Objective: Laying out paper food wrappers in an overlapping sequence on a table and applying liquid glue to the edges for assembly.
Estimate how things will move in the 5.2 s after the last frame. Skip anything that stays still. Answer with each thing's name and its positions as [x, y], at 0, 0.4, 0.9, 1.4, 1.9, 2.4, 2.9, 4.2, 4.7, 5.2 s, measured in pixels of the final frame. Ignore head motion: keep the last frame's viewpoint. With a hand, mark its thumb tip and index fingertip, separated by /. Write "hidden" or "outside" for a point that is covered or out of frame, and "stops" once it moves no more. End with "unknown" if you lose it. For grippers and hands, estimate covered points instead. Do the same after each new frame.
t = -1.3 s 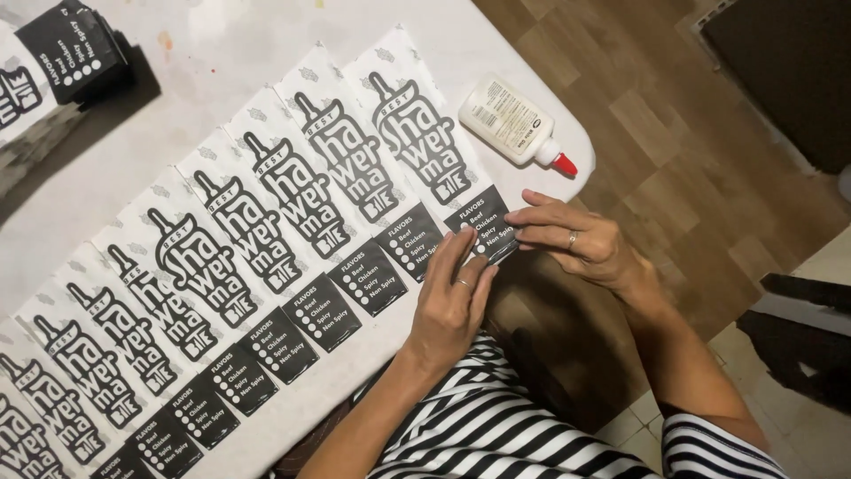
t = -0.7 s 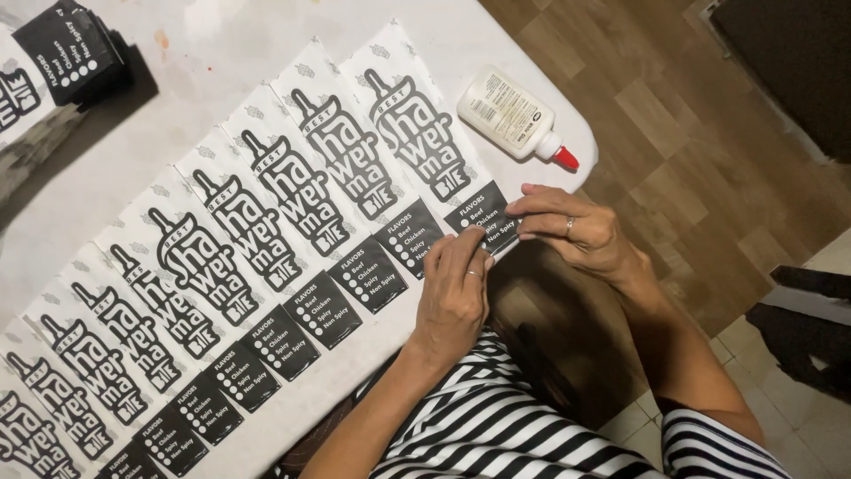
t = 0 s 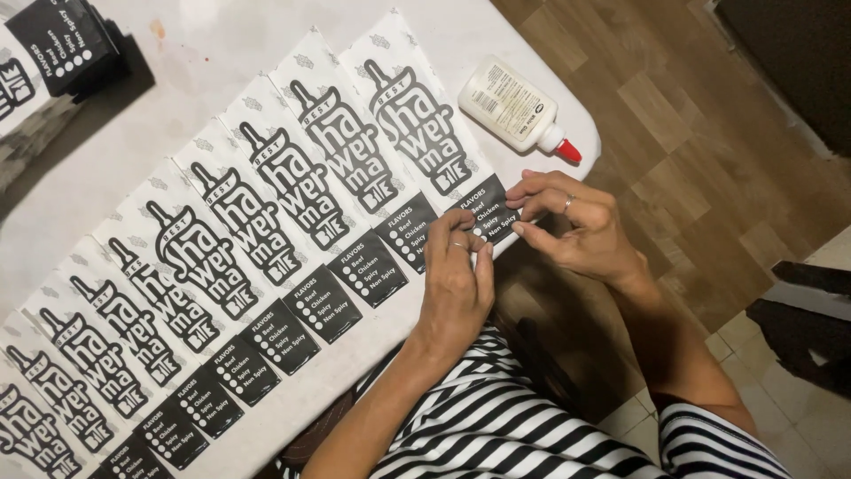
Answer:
black-and-white shawarma paper wrapper: [425, 137] [426, 140] [428, 141] [427, 140] [416, 104] stops
black-and-white shawarma paper wrapper: [356, 157] [356, 157] [356, 157] [356, 157] [358, 168] [377, 188] [380, 189] [374, 194] [369, 191] [359, 154]
black-and-white shawarma paper wrapper: [304, 194] [304, 194] [304, 194] [304, 194] [304, 194] [304, 194] [304, 194] [304, 194] [309, 197] [334, 198]
left hand: [484, 245]/[481, 252] [478, 243]/[478, 240] [482, 245]/[478, 236] [461, 270]/[460, 257] [452, 291]/[431, 265] [455, 294]/[446, 291] [445, 285]/[443, 291] [434, 284]/[432, 274] [426, 305]/[398, 281] [423, 321]/[399, 297]
right hand: [507, 223]/[519, 220] [503, 218]/[509, 206] [507, 212]/[507, 204] [508, 221]/[490, 217] [451, 274]/[435, 251] [486, 284]/[472, 272] [461, 264]/[469, 264] [445, 263]/[449, 249] [442, 271]/[423, 263] [417, 312]/[405, 295]

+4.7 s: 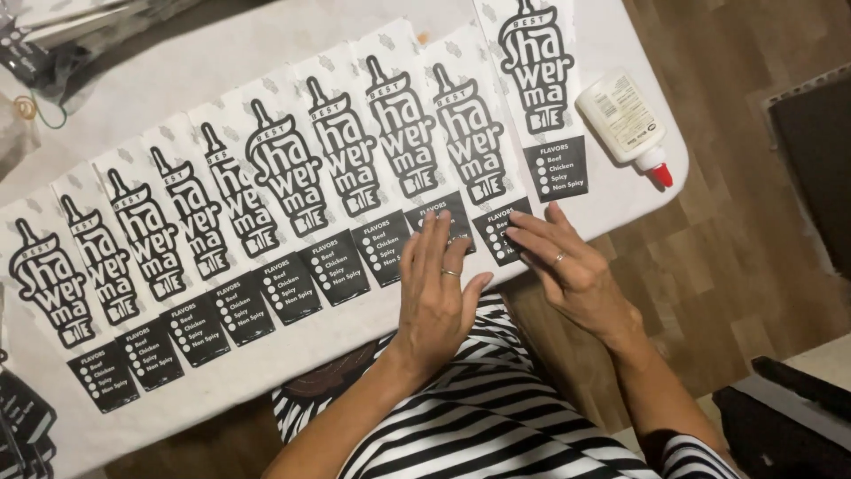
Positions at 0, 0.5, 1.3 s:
black-and-white shawarma paper wrapper: [476, 152] [482, 114] [482, 114]
black-and-white shawarma paper wrapper: [408, 144] [432, 151] [443, 170]
left hand: [493, 274]/[472, 245] [484, 288]/[468, 260] [476, 280]/[469, 285]
right hand: [520, 246]/[506, 233] [487, 276]/[481, 257] [504, 266]/[506, 268]

